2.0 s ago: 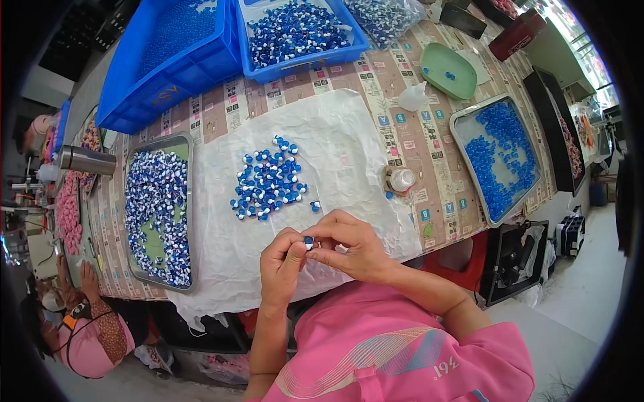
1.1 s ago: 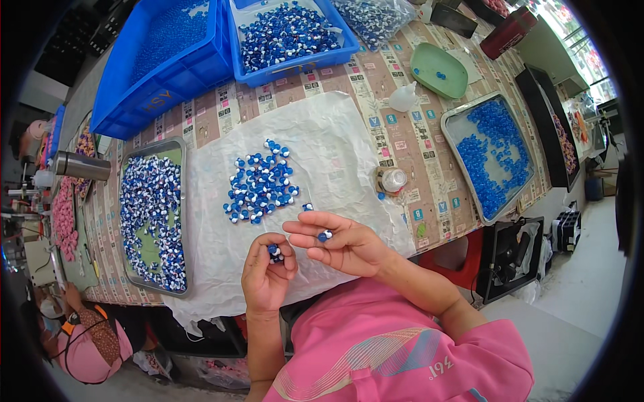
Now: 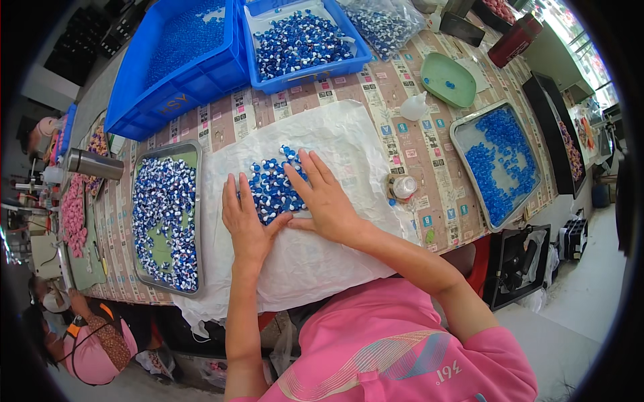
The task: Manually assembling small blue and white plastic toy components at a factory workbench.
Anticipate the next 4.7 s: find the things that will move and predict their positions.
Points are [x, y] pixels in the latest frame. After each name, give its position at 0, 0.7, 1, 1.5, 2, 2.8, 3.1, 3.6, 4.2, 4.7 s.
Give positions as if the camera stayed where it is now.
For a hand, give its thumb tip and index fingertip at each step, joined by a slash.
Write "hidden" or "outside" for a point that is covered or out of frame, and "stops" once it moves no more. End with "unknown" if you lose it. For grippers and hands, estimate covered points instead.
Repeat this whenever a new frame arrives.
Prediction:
large bunch of capped blue and white pieces: [276, 186] [278, 185] [284, 175] [312, 53] outside hidden hidden hidden hidden hidden
small bunch of capped blue and white pieces: hidden hidden hidden [287, 193] [287, 193] [287, 193] [293, 195] [284, 181] [272, 162] [292, 37]
left hand: [289, 213]/[242, 176] [270, 171]/[268, 154] [259, 156]/[272, 142] [280, 48]/[287, 41] outside [299, 152]/[280, 83] [327, 183]/[301, 112] [358, 183]/[356, 171] [382, 100]/[372, 94] outside
right hand: [292, 220]/[289, 166] [278, 211]/[264, 169] [273, 188]/[271, 156] [284, 77]/[289, 51] [295, 8]/outside outside [482, 136]/[449, 98] [495, 294]/[489, 273] [522, 244]/[515, 229] [540, 234]/[537, 220]

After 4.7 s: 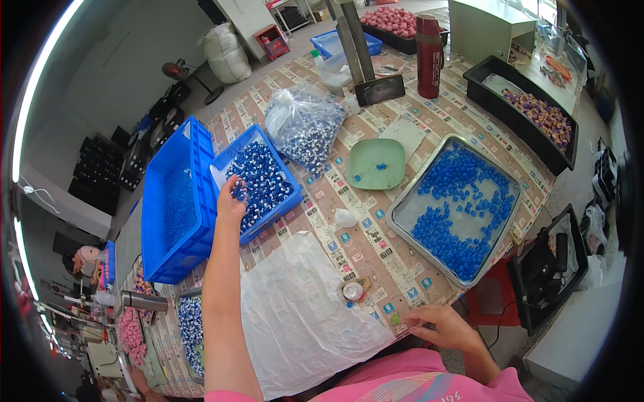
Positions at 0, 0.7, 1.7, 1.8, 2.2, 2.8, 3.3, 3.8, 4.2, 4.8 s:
blue and white toy piece: hidden [243, 183] [249, 181] [249, 182] [259, 180] [265, 179] hidden hidden hidden hidden
left hand: [234, 174]/[236, 177] [241, 185]/[239, 173] [248, 184]/[247, 170] [248, 184]/[248, 171] [255, 178]/[255, 172] [260, 177]/[260, 175] [277, 202]/[265, 189] [267, 174]/[258, 166] [249, 161]/[246, 147] [211, 312]/[209, 305]
right hand: [412, 332]/[407, 319] [422, 311]/[417, 299] [426, 311]/[422, 300] [426, 311]/[422, 300] [430, 304]/[424, 293] [433, 299]/[427, 290] [437, 295]/[431, 286] [429, 285]/[423, 280] [418, 292]/[412, 289] [371, 344]/[366, 340]

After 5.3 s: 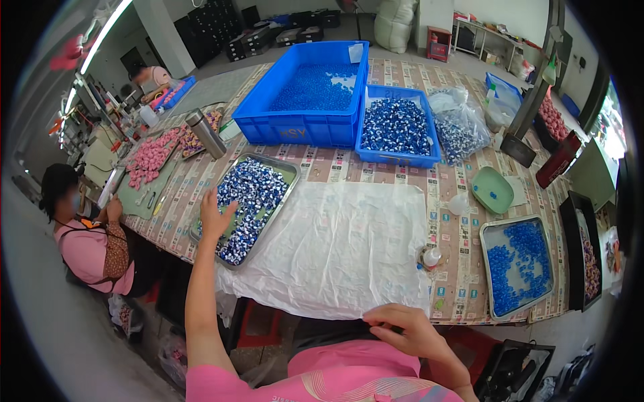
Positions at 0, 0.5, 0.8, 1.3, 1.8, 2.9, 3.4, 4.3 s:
bunch of blue and white toy bodies: hidden hidden [246, 188] [232, 181] [228, 182] [380, 237] stops
left hand: [232, 204]/[213, 188] [229, 173]/[220, 163] [224, 170]/[219, 163] [208, 161]/[216, 159] [233, 163]/[245, 161] [396, 231]/[407, 227] [369, 242]/[372, 234] [406, 275]/[409, 270]
right hand: [378, 328]/[371, 314] [246, 201]/[244, 166] [235, 195]/[235, 156] [212, 180]/[216, 156] [233, 182]/[234, 160] [410, 256]/[413, 232] [394, 259]/[389, 247] [503, 282]/[505, 276]

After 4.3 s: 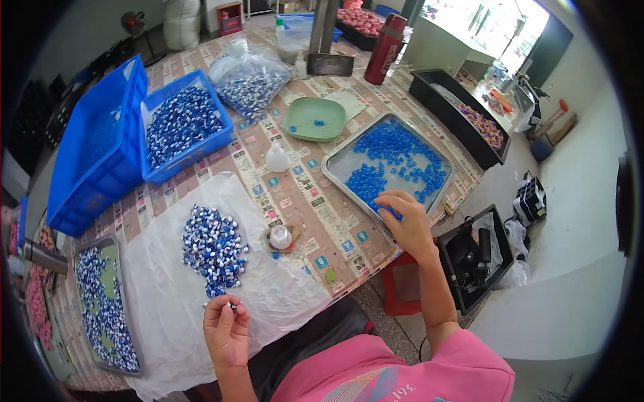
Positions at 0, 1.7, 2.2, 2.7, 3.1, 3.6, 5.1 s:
blue and white toy body: [231, 307] [258, 319] [259, 300] [258, 298] [255, 298] [253, 300] [241, 306]
translucent blue cap: hidden hidden hidden [288, 265] [280, 274] [273, 284] [255, 258]
left hand: [225, 308]/[224, 298] [255, 322]/[250, 312] [256, 306]/[253, 292] [255, 302]/[253, 288] [250, 303]/[250, 290] [250, 305]/[249, 291] [238, 311]/[236, 298]
right hand: [384, 211]/[381, 202] [351, 179]/[348, 173] [312, 253]/[307, 243] [292, 272]/[284, 259] [282, 281]/[276, 268] [275, 289]/[267, 278] [261, 265]/[255, 256]

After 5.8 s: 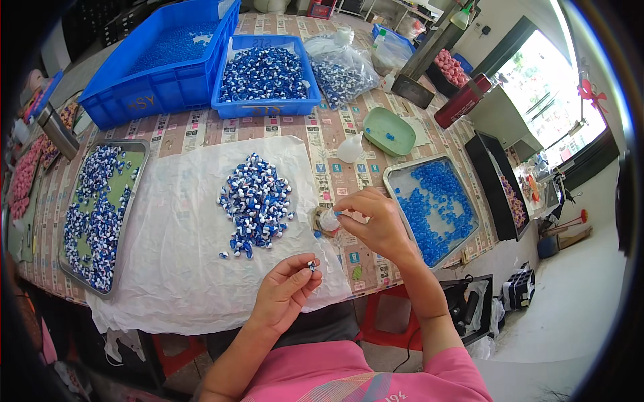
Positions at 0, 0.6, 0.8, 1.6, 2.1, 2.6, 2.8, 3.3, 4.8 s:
blue and white toy body: [312, 265] [313, 266] [314, 267] [317, 269] [319, 269] [320, 270] [320, 270] [300, 267] [184, 252]
translucent blue cap: [337, 214] [323, 265] [320, 266] [319, 269] [321, 270] [322, 269] [321, 269] [303, 267] [186, 252]
blue and white toy body: [223, 255] [223, 255] [223, 255] [223, 255] [223, 255] [223, 255] [223, 255] [223, 255] [285, 287]
left hand: [305, 272]/[309, 257] [306, 271]/[312, 256] [307, 272]/[312, 257] [309, 271]/[313, 261] [315, 273]/[314, 260] [317, 271]/[318, 260] [317, 271]/[319, 260] [302, 273]/[299, 258] [311, 285]/[310, 275]
right hand: [343, 219]/[341, 208] [333, 266]/[327, 256] [329, 270]/[324, 259] [331, 270]/[326, 261] [332, 270]/[329, 261] [338, 269]/[335, 260] [337, 268]/[334, 260] [341, 263]/[338, 254] [427, 217]/[429, 208]

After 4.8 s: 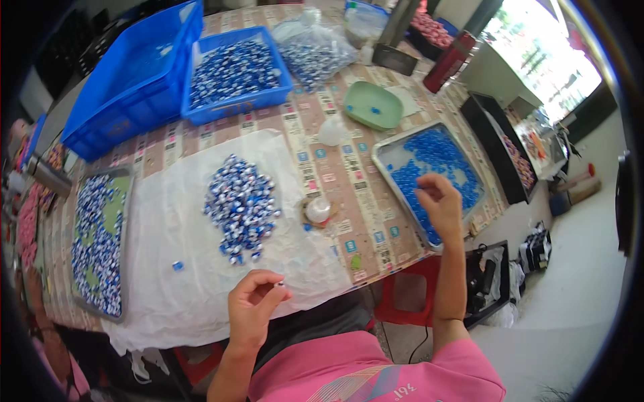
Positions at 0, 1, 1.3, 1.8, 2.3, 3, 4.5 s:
blue and white toy body: [280, 285] [295, 272] [292, 269] [282, 273] [278, 271] [283, 278] [192, 265]
translucent blue cap: hidden [328, 251] [323, 239] [294, 211] [275, 251] [278, 280] [196, 264]
left hand: [285, 291]/[282, 281] [289, 277]/[292, 263] [281, 275]/[285, 262] [271, 279]/[274, 266] [267, 279]/[270, 264] [275, 281]/[277, 270] [194, 271]/[191, 260]
right hand: [419, 194]/[420, 183] [337, 256]/[330, 243] [332, 245]/[327, 234] [310, 214]/[308, 204] [298, 249]/[292, 242] [294, 279]/[290, 274] [405, 168]/[403, 160]

